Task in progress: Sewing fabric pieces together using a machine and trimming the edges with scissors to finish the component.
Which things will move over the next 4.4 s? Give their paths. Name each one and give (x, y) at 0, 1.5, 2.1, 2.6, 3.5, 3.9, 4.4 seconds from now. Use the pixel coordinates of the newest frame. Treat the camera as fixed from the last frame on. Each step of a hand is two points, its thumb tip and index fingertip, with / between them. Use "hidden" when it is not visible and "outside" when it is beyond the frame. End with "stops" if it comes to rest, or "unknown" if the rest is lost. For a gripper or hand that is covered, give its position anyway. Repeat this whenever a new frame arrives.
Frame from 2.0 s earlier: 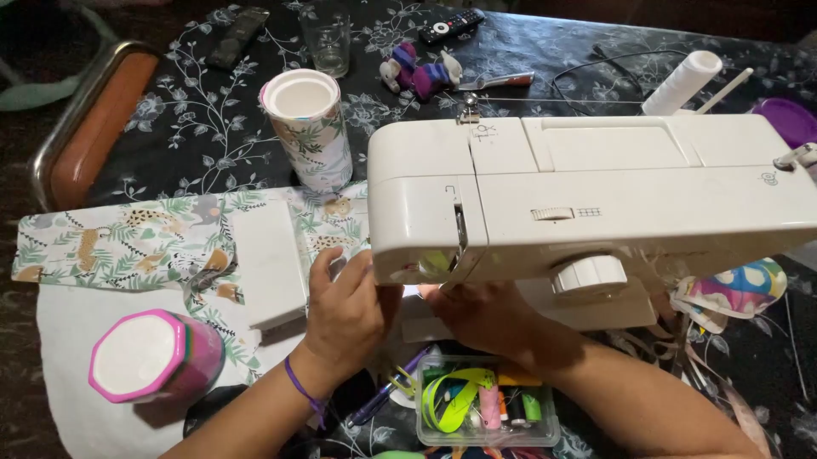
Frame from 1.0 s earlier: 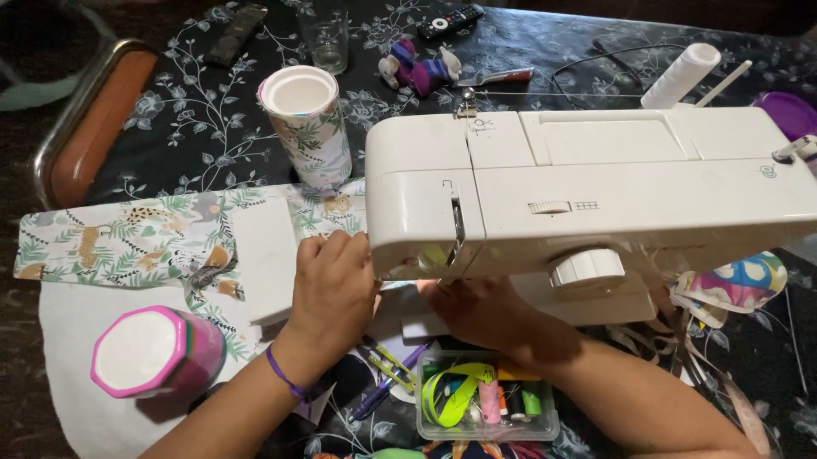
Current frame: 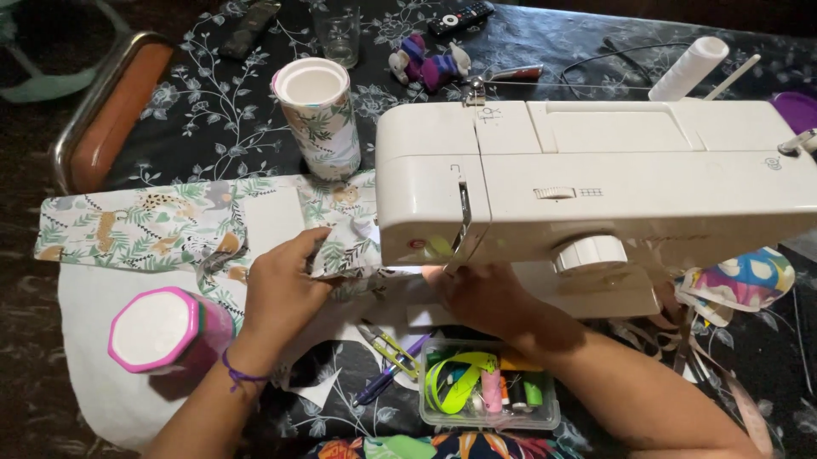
jungle-print fabric piece: (349, 251) (345, 256) (345, 249) (351, 243) (359, 240) (355, 253) (412, 290)
left hand: (336, 274)/(328, 230) (305, 224)/(310, 210) (393, 279)/(381, 290) (399, 282)/(398, 282) (436, 279)/(397, 287) (404, 281)/(429, 286) (418, 289)/(395, 275)
right hand: (432, 269)/(441, 285) (445, 283)/(443, 284) (431, 274)/(433, 288) (428, 277)/(434, 288) (465, 250)/(487, 258) (468, 260)/(487, 267) (454, 282)/(473, 286)

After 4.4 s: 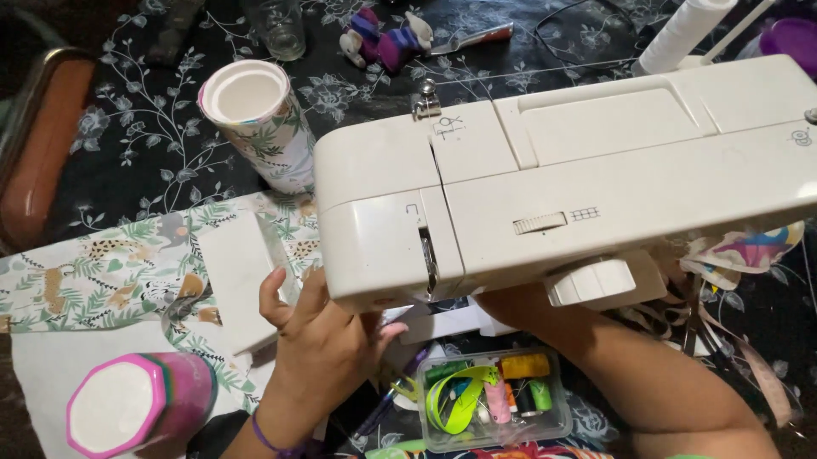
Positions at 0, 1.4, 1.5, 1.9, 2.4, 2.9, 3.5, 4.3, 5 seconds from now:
jungle-print fabric piece: (396, 314) (335, 301) (340, 305) (345, 306) (342, 299) (338, 301) (340, 305) (330, 303) (317, 320)
left hand: (402, 317)/(373, 306) (376, 343)/(382, 318) (367, 337)/(381, 332) (389, 343)/(394, 343) (377, 324)/(377, 320) (376, 337)/(394, 332) (391, 336)/(383, 346) (375, 325)/(382, 318) (367, 325)/(388, 318)
right hand: (443, 293)/(464, 295) (421, 319)/(432, 313) (419, 320)/(435, 315) (404, 319)/(406, 314) (410, 319)/(423, 339) (411, 313)/(445, 338) (409, 315)/(415, 336) (398, 331)/(388, 320) (428, 362)/(431, 310)

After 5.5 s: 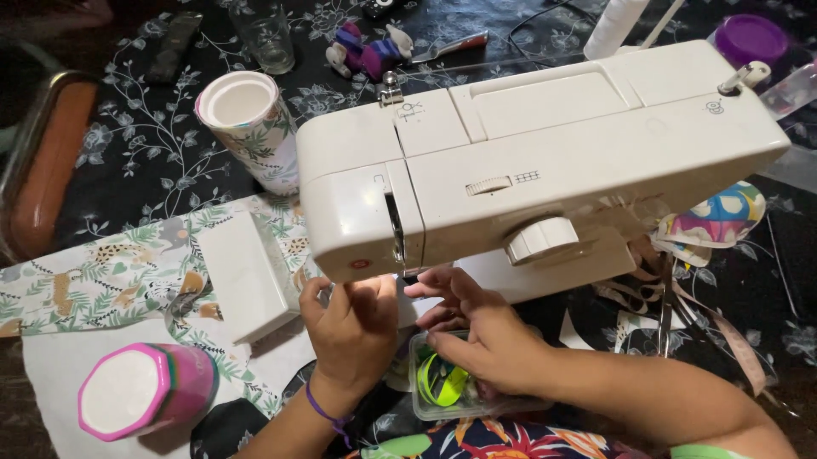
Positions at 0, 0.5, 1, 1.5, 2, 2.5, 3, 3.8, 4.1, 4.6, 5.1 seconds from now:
jungle-print fabric piece: (314, 280) (316, 275) (318, 274) (376, 291) (369, 284) (378, 291) (332, 270) (328, 270) (326, 266) (326, 269) (326, 273)
left hand: (361, 288)/(384, 288) (370, 283)/(386, 301) (384, 275)/(399, 284) (401, 303)/(351, 294) (347, 295)/(351, 270) (355, 293)/(363, 292) (386, 292)/(362, 308) (367, 299)/(369, 318) (362, 307)/(365, 320) (367, 290)/(374, 312) (371, 290)/(355, 317)
right hand: (430, 336)/(422, 289) (434, 331)/(425, 283) (438, 326)/(426, 278) (414, 292)/(415, 279) (393, 293)/(408, 303) (413, 300)/(395, 287) (411, 297)/(399, 287) (411, 295)/(411, 284) (409, 294)/(404, 283) (407, 294)/(403, 281) (413, 290)/(425, 282)

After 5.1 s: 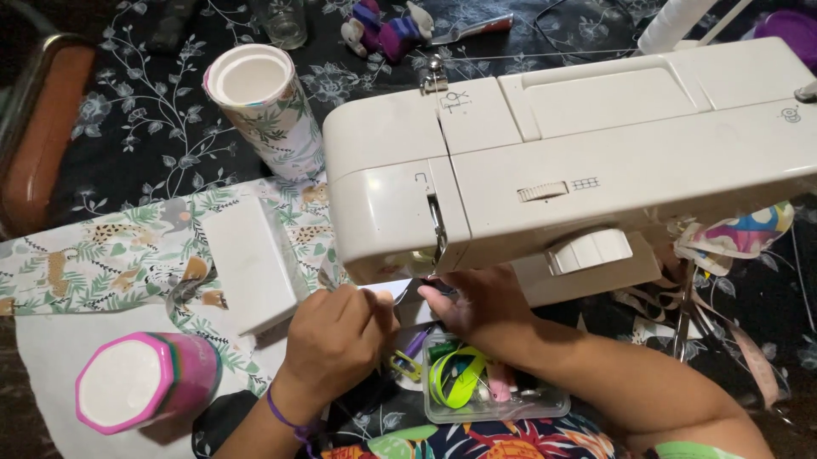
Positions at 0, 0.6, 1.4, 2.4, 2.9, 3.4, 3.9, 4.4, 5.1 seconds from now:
jungle-print fabric piece: (337, 274) (342, 258) (337, 245) (362, 291) (358, 292) (368, 291) (354, 293) (344, 296) (340, 274)
left hand: (387, 298)/(369, 326) (378, 293)/(379, 302) (384, 293)/(389, 282) (386, 339)/(366, 310) (359, 331)/(359, 345) (366, 313)/(358, 333) (331, 301)/(325, 315) (283, 279)/(294, 278) (395, 310)/(390, 293)
right hand: (425, 293)/(439, 285) (412, 286)/(413, 279) (428, 284)/(433, 286) (416, 269)/(427, 258) (426, 262)/(434, 260) (415, 269)/(429, 259) (414, 273)/(428, 259) (418, 291)/(420, 289) (425, 293)/(422, 285)

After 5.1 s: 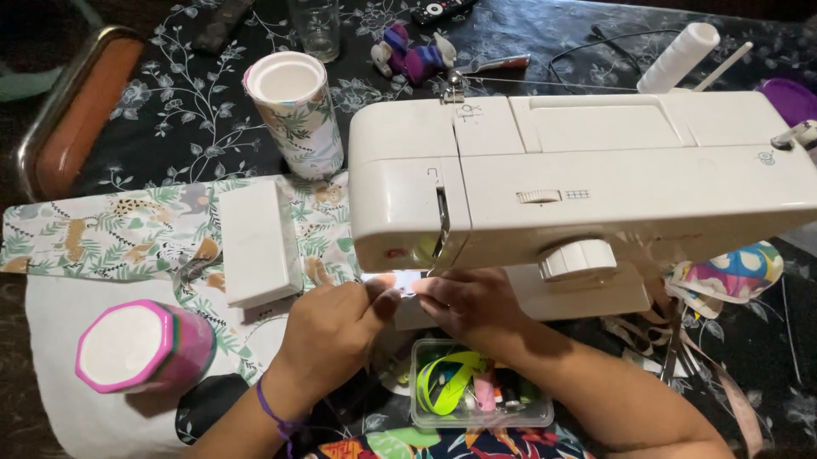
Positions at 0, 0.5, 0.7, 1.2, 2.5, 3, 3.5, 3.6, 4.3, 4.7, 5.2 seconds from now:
left hand: (390, 302)/(387, 287) (392, 298)/(381, 298) (392, 305)/(378, 310) (389, 299)/(392, 281) (390, 293)/(366, 322) (392, 292)/(372, 322) (397, 295)/(406, 281) (396, 293)/(408, 277) (393, 287)/(394, 301) (394, 286)/(398, 303) (397, 294)/(399, 291)
right hand: (419, 296)/(417, 288) (422, 296)/(425, 293) (419, 294)/(428, 283) (423, 293)/(413, 285) (414, 288)/(407, 286) (421, 292)/(432, 304) (417, 291)/(447, 313) (418, 290)/(447, 313) (418, 285)/(438, 305) (426, 289)/(449, 312) (422, 280)/(446, 302)

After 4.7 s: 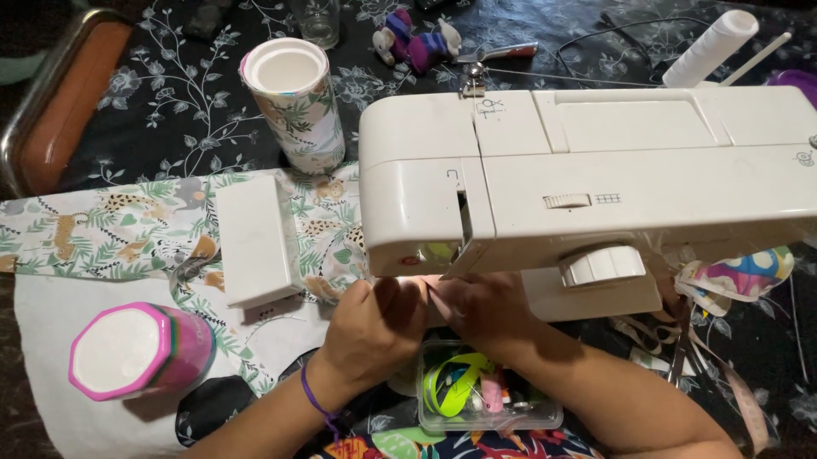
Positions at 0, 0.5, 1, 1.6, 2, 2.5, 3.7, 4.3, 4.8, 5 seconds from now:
left hand: (404, 290)/(408, 306) (405, 295)/(407, 292) (407, 290)/(414, 298) (414, 297)/(419, 277) (404, 290)/(397, 289) (409, 293)/(415, 285) (344, 294)/(331, 289) (331, 283)/(321, 286) (325, 285)/(322, 290) (327, 299)/(315, 308)
right hand: (434, 289)/(458, 312) (430, 279)/(454, 302) (432, 279)/(455, 303) (442, 279)/(474, 300) (425, 279)/(449, 268) (434, 262)/(420, 251) (416, 271)/(433, 254) (418, 270)/(440, 279) (415, 273)/(439, 278) (427, 283)/(426, 277)

